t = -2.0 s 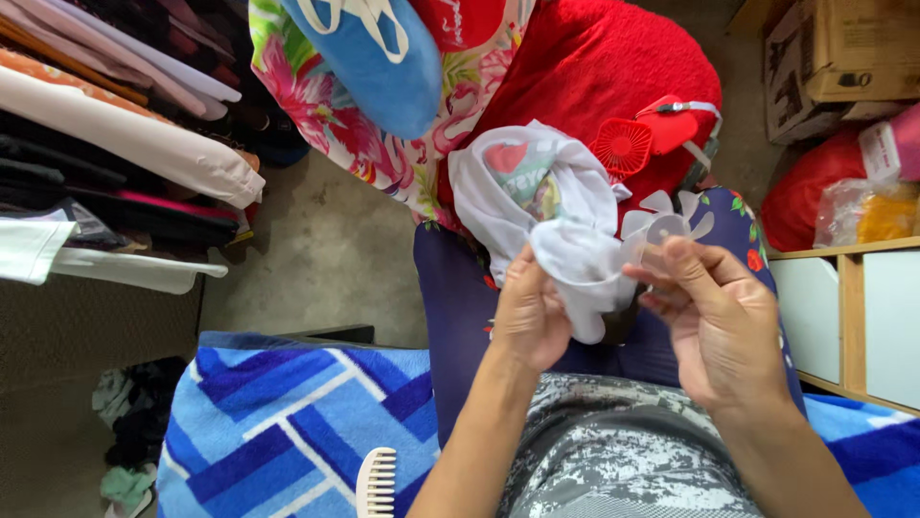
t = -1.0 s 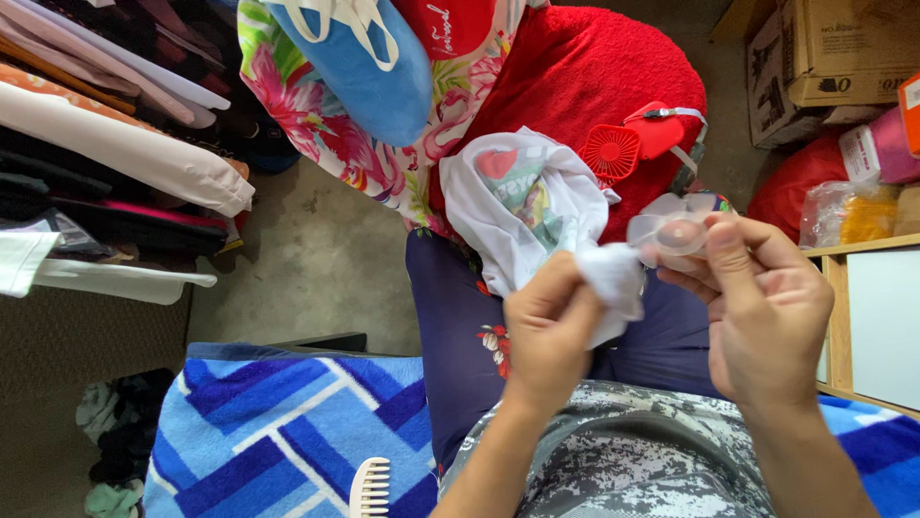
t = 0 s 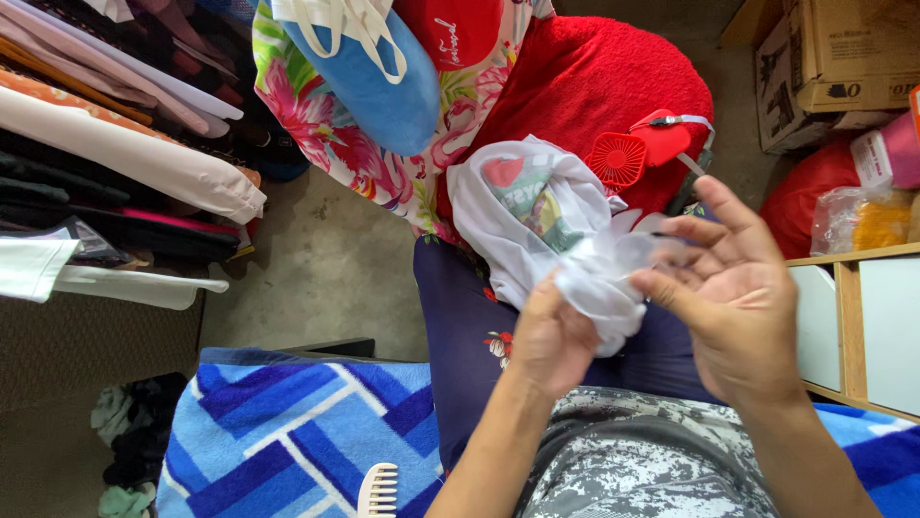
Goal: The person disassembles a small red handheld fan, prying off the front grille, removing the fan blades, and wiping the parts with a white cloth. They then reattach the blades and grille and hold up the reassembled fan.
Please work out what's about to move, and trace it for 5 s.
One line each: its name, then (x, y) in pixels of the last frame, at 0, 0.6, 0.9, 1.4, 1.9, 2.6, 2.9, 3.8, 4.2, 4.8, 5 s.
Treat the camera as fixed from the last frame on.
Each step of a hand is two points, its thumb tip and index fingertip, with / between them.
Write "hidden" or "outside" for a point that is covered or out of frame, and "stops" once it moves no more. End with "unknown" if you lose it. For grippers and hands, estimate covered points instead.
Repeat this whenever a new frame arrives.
white cloth with printed graphic: (539, 226) (521, 222) (525, 225) (523, 220) (520, 221) (510, 216) (540, 232) (525, 213) stops
translucent fan blade: (640, 252) (644, 237) (646, 231) (648, 222) (677, 241) (650, 240) (662, 229) (567, 262) (570, 245) (590, 231) (600, 231)
red handheld fan body: (654, 141) (654, 141) (654, 141) (654, 141) (654, 141) (654, 141) (654, 141) (654, 141) (638, 168) (711, 241) (728, 253)
red square fan grille: (615, 158) (615, 158) (615, 158) (615, 158) (615, 158) (615, 158) (615, 158) (628, 117) (607, 78) stops
left hand: (568, 267)/(596, 247) (602, 248)/(607, 252) (631, 224)/(630, 215) (663, 263)/(659, 260) (630, 239)/(627, 228) (607, 187)/(608, 166) (479, 118)/(454, 82) (576, 259)/(591, 243) (542, 233)/(588, 218) (551, 225)/(605, 204) (557, 229)/(617, 202)
right hand: (653, 283)/(702, 188) (658, 274)/(629, 249) (670, 264)/(654, 232) (696, 237)/(674, 223) (698, 236)/(691, 219) (665, 257)/(703, 203) (688, 241)/(694, 226) (621, 197)/(627, 109) (640, 212)/(631, 148) (701, 262)/(679, 255) (716, 274)/(686, 259)

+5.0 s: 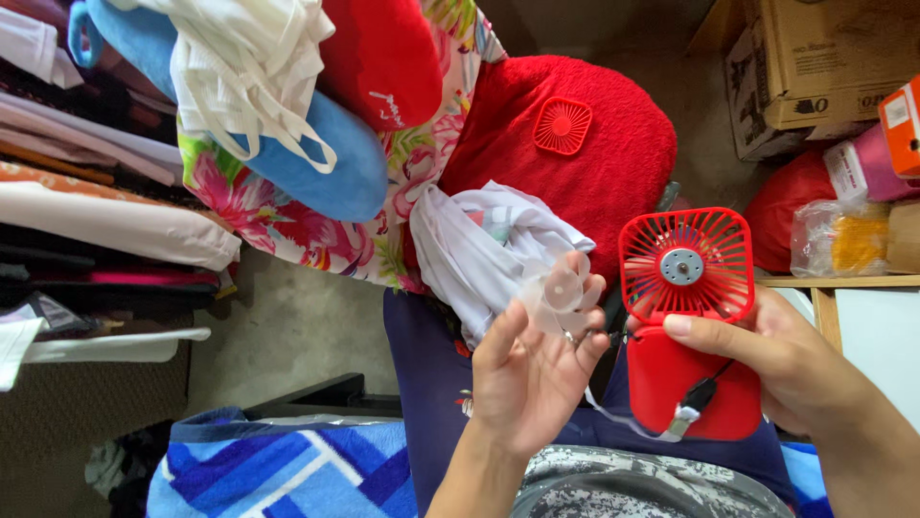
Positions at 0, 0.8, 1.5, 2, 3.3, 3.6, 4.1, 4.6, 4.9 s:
translucent fan blade: (561, 294) (697, 353) (703, 376) (712, 444) (690, 442) (696, 419) (682, 409) (644, 347) (631, 316)
red handheld fan body: (690, 317) (706, 385) (728, 382) (730, 425) (709, 425) (697, 400) (693, 395) (645, 373) (639, 334)
left hand: (514, 299)/(579, 257) (723, 412)/(675, 310) (676, 411)/(680, 354) (700, 444)/(671, 358) (676, 456)/(635, 403) (662, 432)/(626, 368) (675, 428)/(634, 350) (639, 348)/(598, 323) (655, 370)/(591, 298)
right hand: (686, 321)/(658, 300) (736, 402)/(699, 316) (695, 399)/(685, 334) (689, 460)/(678, 369) (702, 467)/(684, 385) (676, 419)/(695, 356) (697, 425)/(698, 367) (709, 384)/(678, 309) (677, 385)/(683, 303)

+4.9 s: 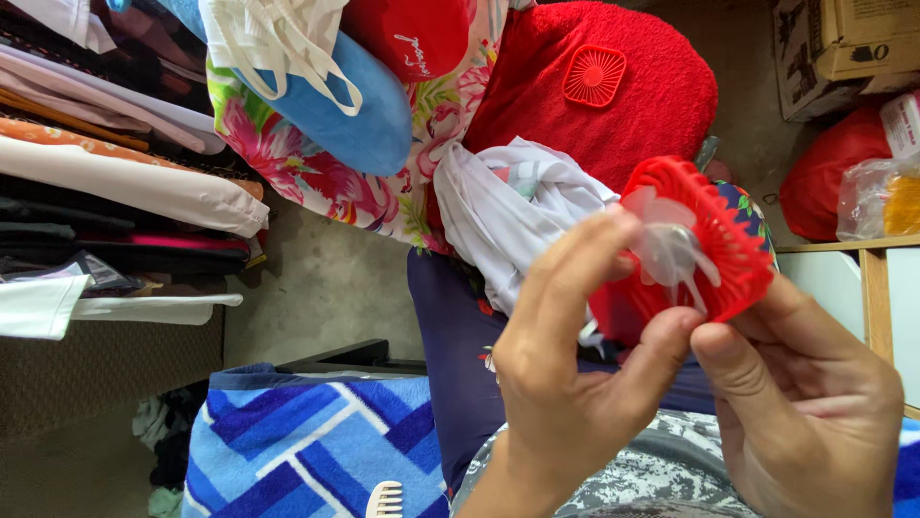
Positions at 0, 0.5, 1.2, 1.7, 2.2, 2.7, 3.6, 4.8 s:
translucent fan blade: (667, 249) (679, 264) (642, 292) (668, 298) (710, 267) (683, 244) (710, 344) (625, 211)
red handheld fan body: (676, 266) (689, 287) (675, 309) (683, 309) (704, 284) (676, 289) (725, 321) (632, 251)
left hand: (691, 305)/(625, 230) (667, 302)/(645, 231) (632, 333)/(622, 263) (653, 339)/(646, 262) (676, 316)/(632, 229) (661, 263)/(651, 222) (704, 348)/(683, 278) (551, 222)/(595, 190)
right hand: (711, 330)/(720, 249) (741, 323)/(741, 234) (674, 381)/(738, 272) (689, 380)/(744, 274) (726, 292)/(742, 243) (702, 261)/(690, 226) (749, 354)/(732, 290) (683, 308)/(670, 260)

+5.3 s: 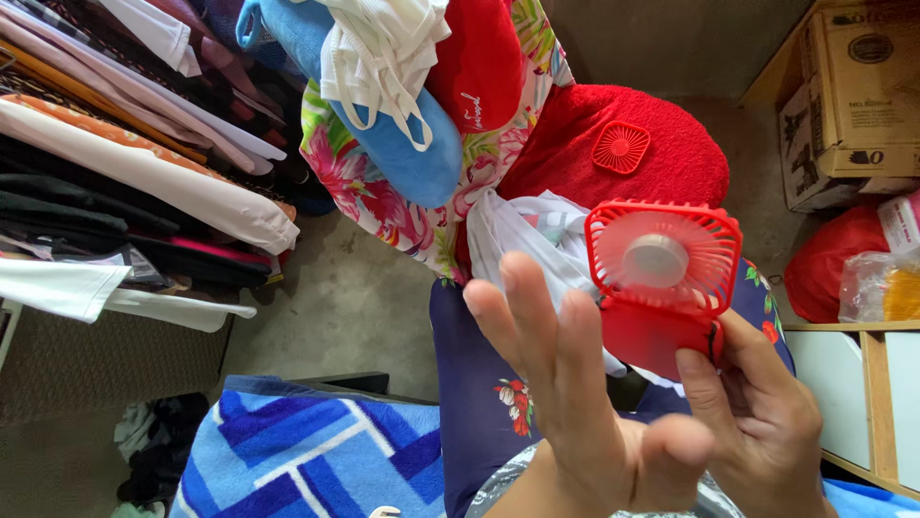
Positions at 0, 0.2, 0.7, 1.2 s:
left hand: (682, 445)/(566, 306) (680, 409)/(562, 274) (685, 404)/(579, 260) (686, 405)/(585, 262)

